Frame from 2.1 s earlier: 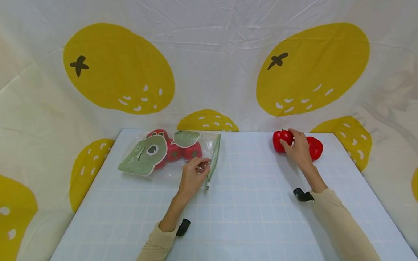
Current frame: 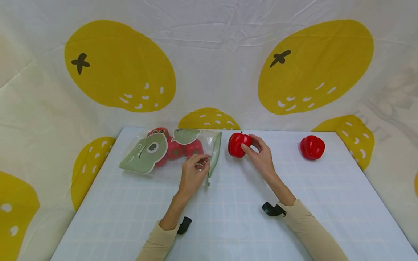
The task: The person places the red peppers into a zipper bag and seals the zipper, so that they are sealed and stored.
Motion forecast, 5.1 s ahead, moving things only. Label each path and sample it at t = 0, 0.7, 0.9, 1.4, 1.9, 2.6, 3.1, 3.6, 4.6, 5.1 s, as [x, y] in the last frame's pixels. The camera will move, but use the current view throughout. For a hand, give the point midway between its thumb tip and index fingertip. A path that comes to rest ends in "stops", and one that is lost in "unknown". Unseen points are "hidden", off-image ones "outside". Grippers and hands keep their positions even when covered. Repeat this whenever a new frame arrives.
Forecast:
red bell pepper: [239, 145] [218, 151] [215, 153] [209, 155] [205, 156] [198, 158] [192, 158] [185, 161] [183, 164] [183, 164]
right hand: [246, 140] [224, 146] [220, 148] [215, 153] [212, 157] [209, 159] [206, 159] [201, 159] [205, 155] [217, 153]

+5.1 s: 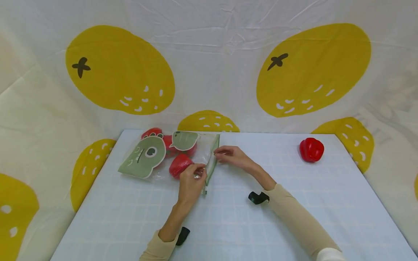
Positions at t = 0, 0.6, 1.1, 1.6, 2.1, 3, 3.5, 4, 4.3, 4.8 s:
right hand: [216, 155] [233, 151] [249, 146] [267, 139] [287, 135] [313, 140] [315, 142] stops

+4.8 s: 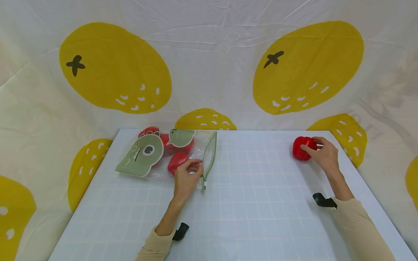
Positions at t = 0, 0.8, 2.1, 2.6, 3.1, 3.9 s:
red bell pepper: [304, 148] [287, 145] [247, 144] [233, 145] [221, 147] [208, 150]
right hand: [311, 142] [295, 140] [255, 139] [240, 141] [227, 144] [213, 147]

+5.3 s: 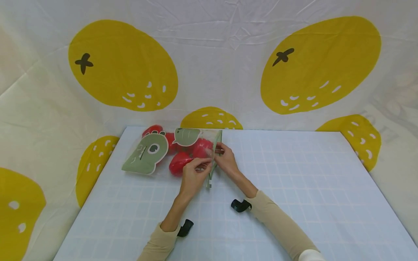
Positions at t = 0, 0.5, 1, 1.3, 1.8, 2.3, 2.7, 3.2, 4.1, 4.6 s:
left hand: [211, 164] [211, 165] [213, 168] [214, 171] [211, 184] [212, 194] [212, 197] [212, 195] [212, 193] [213, 191]
right hand: [210, 149] [215, 149] [222, 154] [221, 159] [223, 169] [218, 180] [214, 184] [210, 189] [210, 185] [212, 179]

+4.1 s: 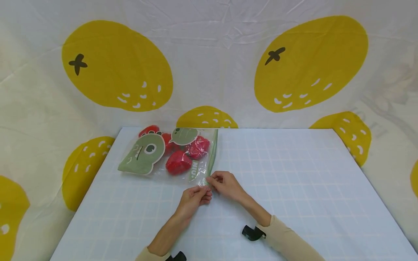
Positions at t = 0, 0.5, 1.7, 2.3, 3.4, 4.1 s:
right hand: [207, 183] [208, 177] [212, 161] [212, 156] [212, 146] [213, 138]

